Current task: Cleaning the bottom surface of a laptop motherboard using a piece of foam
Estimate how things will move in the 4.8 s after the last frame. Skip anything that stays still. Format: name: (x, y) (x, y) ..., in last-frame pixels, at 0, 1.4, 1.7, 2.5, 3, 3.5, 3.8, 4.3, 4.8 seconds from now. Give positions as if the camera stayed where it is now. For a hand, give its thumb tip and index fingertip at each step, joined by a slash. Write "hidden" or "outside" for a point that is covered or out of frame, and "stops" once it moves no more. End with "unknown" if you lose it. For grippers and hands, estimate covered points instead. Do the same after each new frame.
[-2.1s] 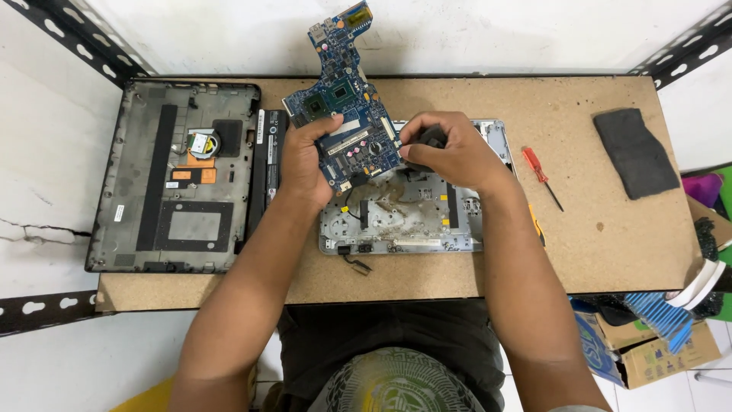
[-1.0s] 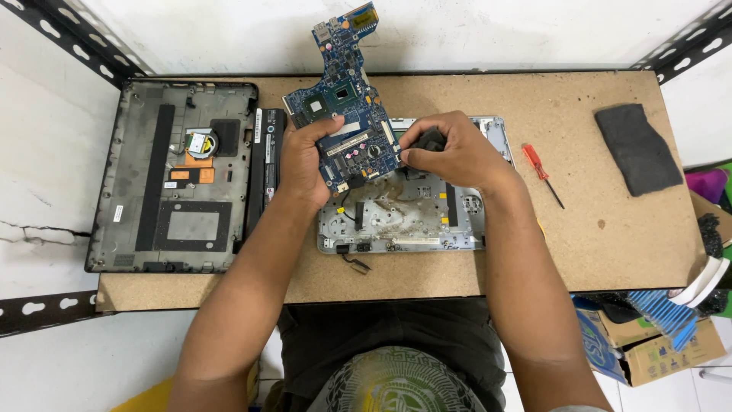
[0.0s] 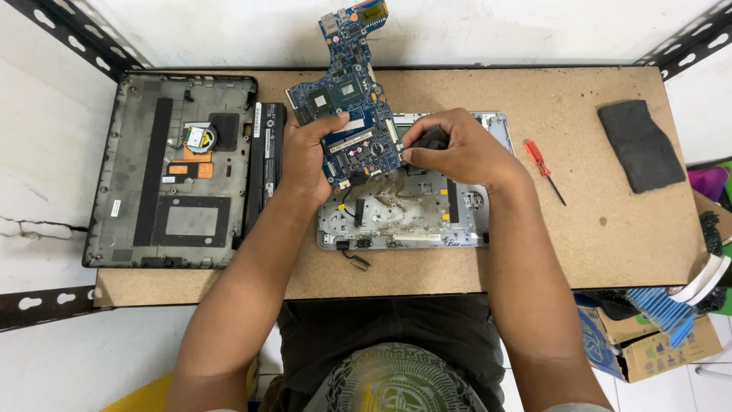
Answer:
blue laptop motherboard: (349, 112) (346, 110) (345, 111) (338, 109) (334, 106) (342, 109) (347, 112) (353, 117) (353, 116)
dark gray foam piece: (431, 141) (421, 117) (418, 116) (416, 131) (418, 138) (422, 124) (417, 128) (419, 133) (420, 136)
left hand: (359, 118)/(337, 95) (353, 110)/(332, 97) (354, 113)/(332, 98) (351, 108)/(332, 99) (344, 105)/(324, 100) (351, 108)/(332, 95) (358, 113)/(337, 97) (365, 121)/(341, 105) (367, 117)/(349, 100)
right hand: (413, 160)/(402, 156) (407, 116)/(406, 103) (407, 109)/(401, 99) (401, 139)/(403, 137) (400, 149)/(401, 145) (404, 118)/(405, 119) (398, 127)/(398, 131) (401, 137)/(400, 140) (399, 141)/(404, 141)

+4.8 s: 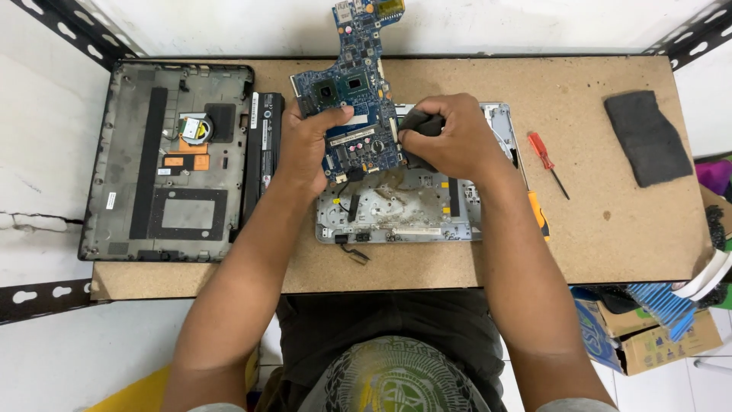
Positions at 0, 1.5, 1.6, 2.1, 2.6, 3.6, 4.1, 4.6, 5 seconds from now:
blue laptop motherboard: (351, 106) (332, 96) (334, 95) (352, 102) (361, 107) (389, 122) (391, 124) (393, 125) (384, 122)
dark gray foam piece: (420, 128) (426, 130) (429, 121) (423, 111) (452, 84) (428, 86) (398, 103) (396, 106) (446, 79)
left hand: (365, 108)/(347, 90) (343, 95)/(318, 93) (345, 97)/(320, 89) (367, 110)/(344, 90) (348, 102)/(353, 76) (365, 106)/(376, 112) (360, 101)/(378, 109) (360, 103)/(383, 110) (351, 96)/(383, 85)
right hand: (399, 133)/(403, 133) (410, 142)/(405, 139) (413, 123)/(408, 123) (411, 95)/(410, 90) (454, 62)/(457, 41) (418, 97)/(426, 76) (406, 102)/(395, 103) (405, 104)/(394, 108) (433, 88)/(450, 79)

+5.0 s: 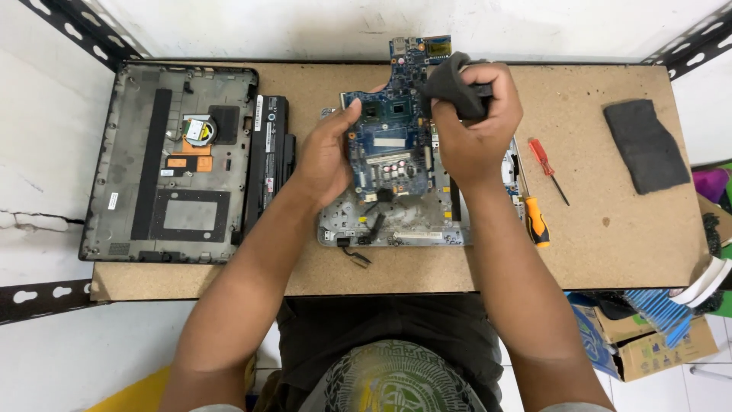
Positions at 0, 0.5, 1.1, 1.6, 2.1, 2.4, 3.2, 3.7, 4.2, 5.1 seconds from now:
dark gray foam piece: (453, 87) (460, 85) (463, 88) (448, 102) (439, 110) (432, 112) (391, 117) (390, 126) (457, 110) (465, 109)
left hand: (358, 102)/(389, 91) (354, 100)/(370, 103) (359, 103)/(375, 112) (362, 105)/(380, 114) (364, 101)/(373, 117) (365, 101)/(374, 117) (362, 104)/(385, 110) (353, 101)/(383, 109) (343, 90)/(373, 97) (347, 88)/(373, 94)
right hand: (440, 95)/(457, 86) (451, 96)/(467, 101) (456, 98)/(473, 109) (453, 104)/(462, 83) (444, 100)/(452, 78) (439, 102)/(436, 90) (397, 116)/(386, 115) (395, 122)/(382, 131) (438, 101)/(446, 118) (482, 93)/(490, 81)

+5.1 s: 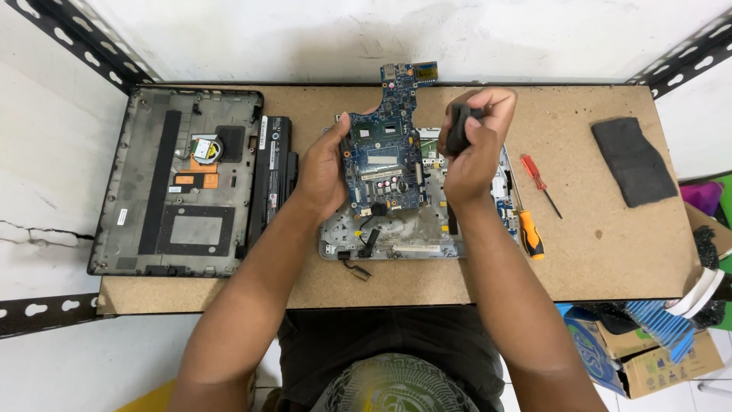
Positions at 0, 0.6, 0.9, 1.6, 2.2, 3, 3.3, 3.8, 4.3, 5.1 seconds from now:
blue laptop motherboard: (383, 145) (385, 147) (387, 147) (395, 156) (396, 159) (396, 159) (395, 155) stops
dark gray foam piece: (457, 128) (441, 131) (427, 129) (395, 137) (391, 145) (391, 143) (398, 147) (429, 118) (389, 141) (392, 151)
left hand: (348, 109)/(372, 115) (345, 117)/(370, 120) (346, 116)/(372, 119) (351, 122)/(387, 131) (359, 126)/(383, 140) (355, 127)/(381, 138) (356, 121)/(390, 123) (379, 145)/(383, 137) (355, 124)/(387, 125) (329, 120)/(360, 116)
right hand: (472, 114)/(480, 103) (465, 110)/(430, 109) (434, 129)/(408, 106) (378, 137)/(380, 123) (370, 140)/(372, 133) (375, 141)/(375, 133) (384, 143)/(379, 131) (421, 113)/(428, 100) (384, 139)/(378, 127) (381, 147)/(376, 137)

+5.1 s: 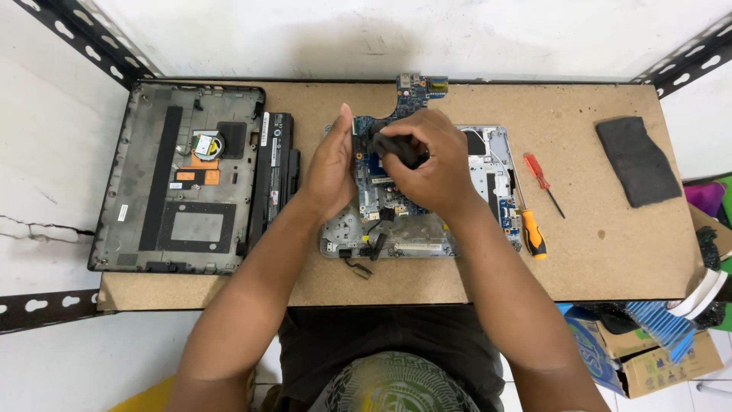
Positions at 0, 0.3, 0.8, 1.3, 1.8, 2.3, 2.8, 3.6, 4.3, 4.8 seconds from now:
dark gray foam piece: (396, 148) (406, 129) (404, 128) (419, 121) (408, 133) (406, 136) (415, 126) (399, 125) (401, 128) (429, 104)
left hand: (332, 116)/(362, 112) (338, 111)/(349, 107) (343, 112)/(349, 107) (342, 113)/(346, 106) (348, 110)/(365, 104) (346, 108)/(381, 107) (344, 109)/(380, 108) (330, 119)/(359, 120) (339, 116)/(361, 115) (347, 110)/(374, 116)
right hand: (385, 144)/(380, 133) (398, 128)/(398, 114) (395, 128)/(398, 114) (410, 120)/(414, 109) (397, 130)/(399, 113) (397, 135)/(396, 118) (403, 126)/(407, 110) (394, 131)/(402, 111) (396, 129)/(398, 110) (424, 105)/(433, 98)

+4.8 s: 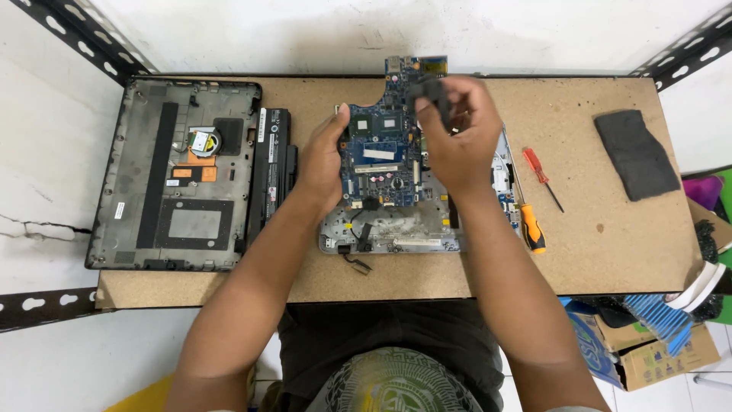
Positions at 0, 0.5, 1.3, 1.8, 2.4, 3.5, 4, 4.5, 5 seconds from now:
blue laptop motherboard: (381, 138) (365, 130) (373, 131) (376, 126) (378, 125) (368, 122) (368, 116) (353, 102) (353, 107)
dark gray foam piece: (428, 98) (432, 100) (413, 110) (403, 132) (399, 119) (399, 118) (414, 112) (401, 128) (396, 124)
left hand: (345, 106)/(372, 111) (333, 102)/(344, 119) (343, 102)/(332, 88) (336, 111)/(340, 98) (351, 116)/(354, 101) (354, 136)/(350, 105) (352, 133)/(344, 103) (342, 119)/(328, 98) (347, 117)/(333, 109)
right hand: (423, 100)/(431, 93) (431, 103)/(448, 90) (404, 112)/(419, 93) (397, 133)/(391, 113) (390, 128)/(398, 95) (395, 123)/(410, 114) (406, 115)/(423, 106) (409, 121)/(421, 121) (402, 119)/(417, 114)

